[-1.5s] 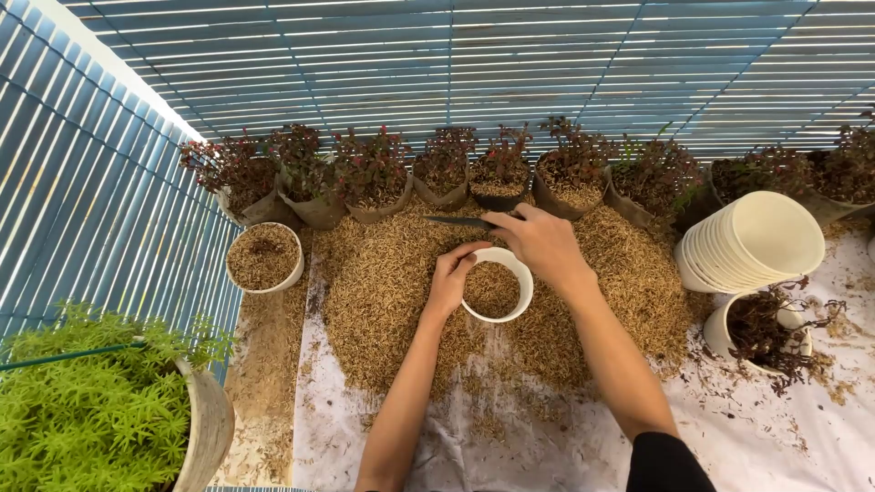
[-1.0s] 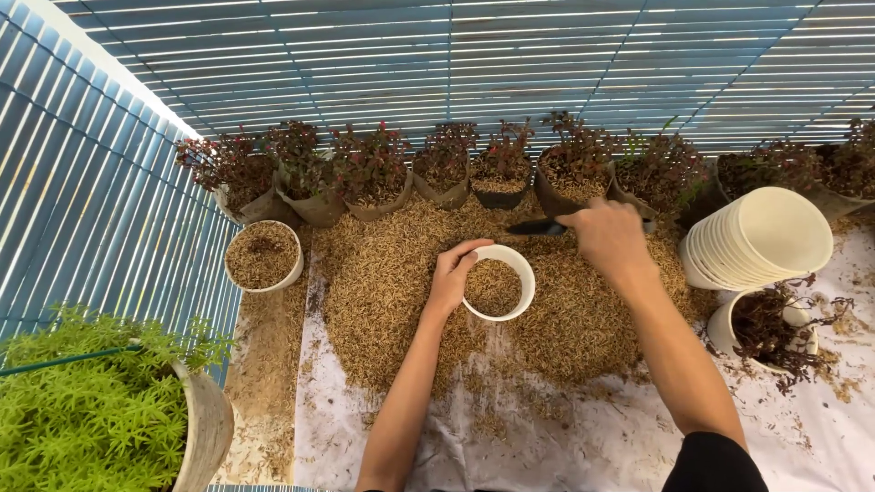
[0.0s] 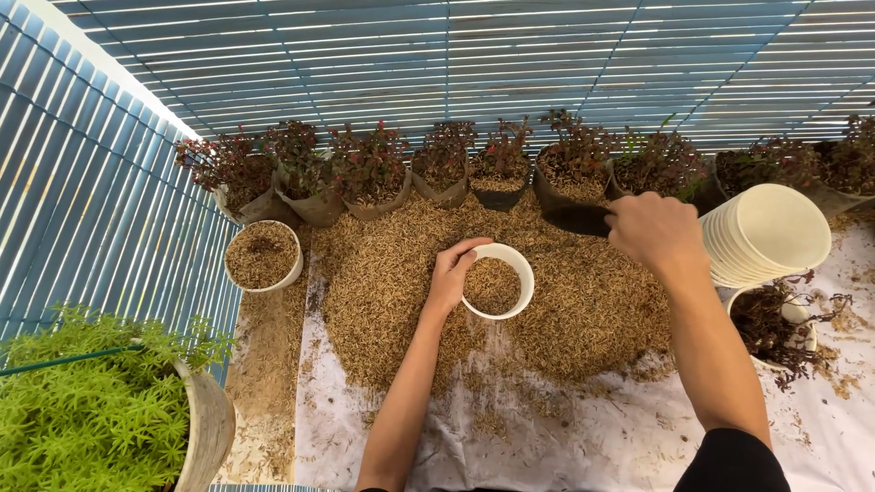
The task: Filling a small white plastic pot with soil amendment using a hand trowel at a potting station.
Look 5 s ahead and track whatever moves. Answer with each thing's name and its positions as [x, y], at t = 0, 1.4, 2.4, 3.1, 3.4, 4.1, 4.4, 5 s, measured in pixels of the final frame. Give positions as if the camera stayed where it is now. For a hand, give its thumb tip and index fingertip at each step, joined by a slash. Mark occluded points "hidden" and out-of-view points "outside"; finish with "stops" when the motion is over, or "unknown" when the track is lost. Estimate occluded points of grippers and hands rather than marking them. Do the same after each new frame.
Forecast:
black hand trowel: [599, 221] [559, 220] [538, 261] [516, 281] [528, 260] [505, 226] [521, 252] [522, 257]
right hand: [619, 225]/[619, 227] [564, 217]/[576, 236] [549, 259]/[571, 263] [532, 277]/[539, 281] [551, 251]/[555, 267] [530, 246]/[526, 237] [500, 254]/[494, 250] [500, 251]/[491, 253]

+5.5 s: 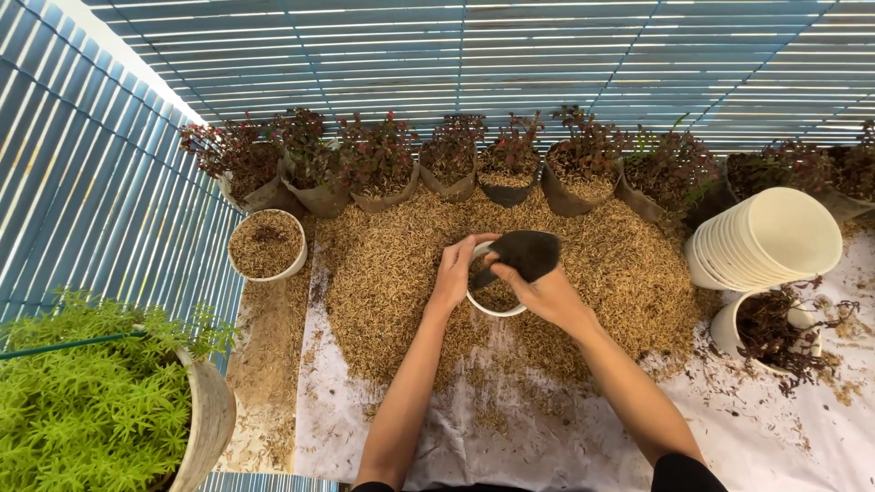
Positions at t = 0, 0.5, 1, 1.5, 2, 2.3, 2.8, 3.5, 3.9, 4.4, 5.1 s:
black hand trowel: [517, 256] [527, 243] [548, 261] [540, 268] [533, 253] [515, 259] [499, 262] [535, 253] [546, 278] [517, 282] [519, 260]
right hand: [490, 256]/[488, 262] [513, 243]/[512, 239] [530, 260]/[529, 256] [521, 265]/[510, 266] [519, 250]/[510, 247] [504, 263]/[497, 256] [485, 259]/[480, 253] [525, 253]/[523, 255] [530, 277]/[521, 279] [502, 284]/[494, 277] [506, 262]/[500, 257]

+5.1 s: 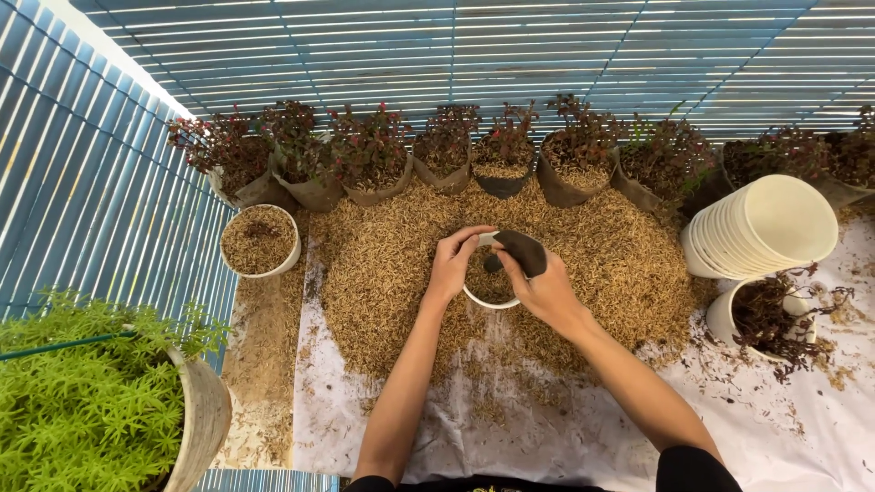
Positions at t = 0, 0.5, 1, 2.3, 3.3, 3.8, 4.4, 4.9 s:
black hand trowel: [515, 253] [540, 269] [526, 270] [536, 253] [520, 277] [498, 271] [495, 259] [500, 248]
right hand: [502, 255]/[496, 250] [523, 262]/[510, 268] [506, 259]/[490, 262] [520, 248]/[515, 244] [506, 279]/[497, 277] [486, 272]/[479, 269] [479, 254]/[470, 248] [484, 251]/[476, 247]

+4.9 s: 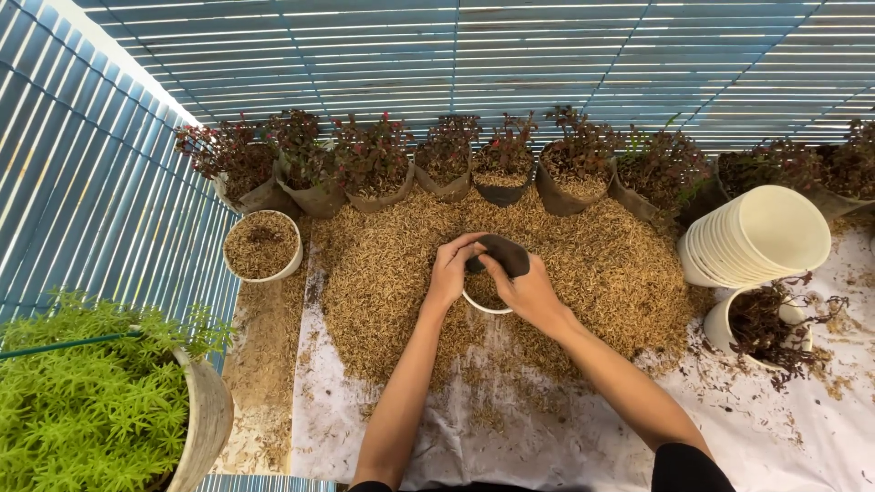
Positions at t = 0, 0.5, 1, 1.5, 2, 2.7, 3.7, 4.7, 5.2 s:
black hand trowel: [499, 256] [518, 245] [535, 258] [538, 277] [517, 295] [544, 282] [546, 250] [538, 258] [513, 273]
right hand: [484, 258]/[476, 254] [504, 243]/[498, 237] [523, 261]/[520, 257] [519, 272]/[529, 298] [497, 292]/[489, 294] [523, 283]/[519, 287] [525, 253]/[529, 243] [519, 253]/[515, 251] [496, 275]/[495, 271]

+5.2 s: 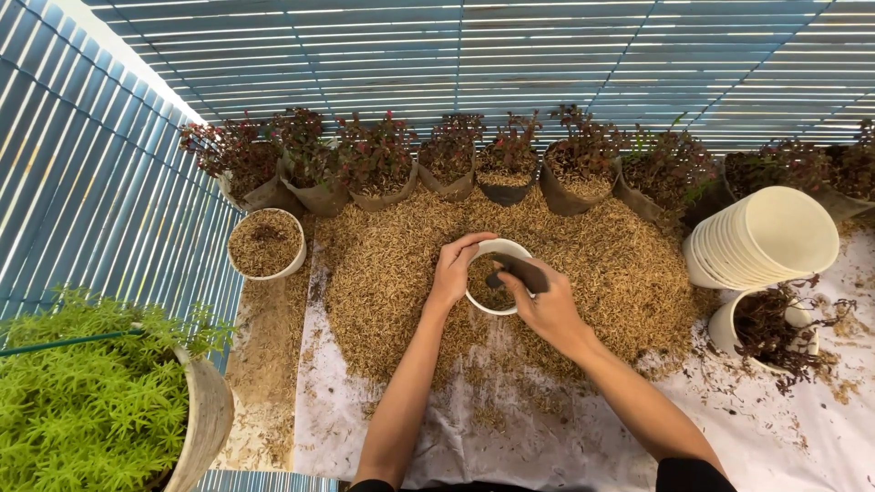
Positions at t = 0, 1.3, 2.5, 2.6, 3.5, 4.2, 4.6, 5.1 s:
black hand trowel: [515, 273] [530, 262] [531, 246] [544, 230] [602, 249] [557, 233] [564, 229] [550, 222]
right hand: [498, 276]/[497, 271] [514, 262]/[511, 257] [517, 250]/[516, 252] [524, 237]/[520, 236] [624, 243]/[605, 239] [573, 234]/[575, 242] [582, 229]/[589, 238] [554, 219]/[574, 229]

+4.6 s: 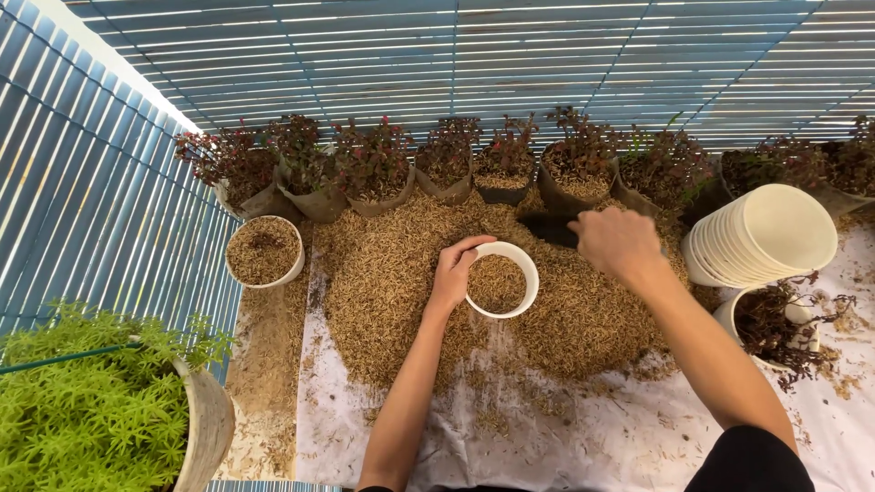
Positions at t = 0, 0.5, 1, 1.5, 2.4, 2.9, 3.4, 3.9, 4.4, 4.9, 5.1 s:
black hand trowel: [562, 230] [548, 223] [527, 222] [545, 220] [522, 231] [507, 259] [534, 267] [522, 252] [498, 268] [514, 240] [527, 233]
right hand: [581, 230]/[587, 238] [553, 220]/[572, 229] [532, 218]/[554, 237] [555, 218]/[568, 238] [530, 250]/[531, 237] [487, 257]/[477, 253] [509, 264]/[499, 273] [502, 249]/[492, 251] [480, 262]/[469, 263] [498, 239]/[494, 242] [510, 241]/[517, 256]

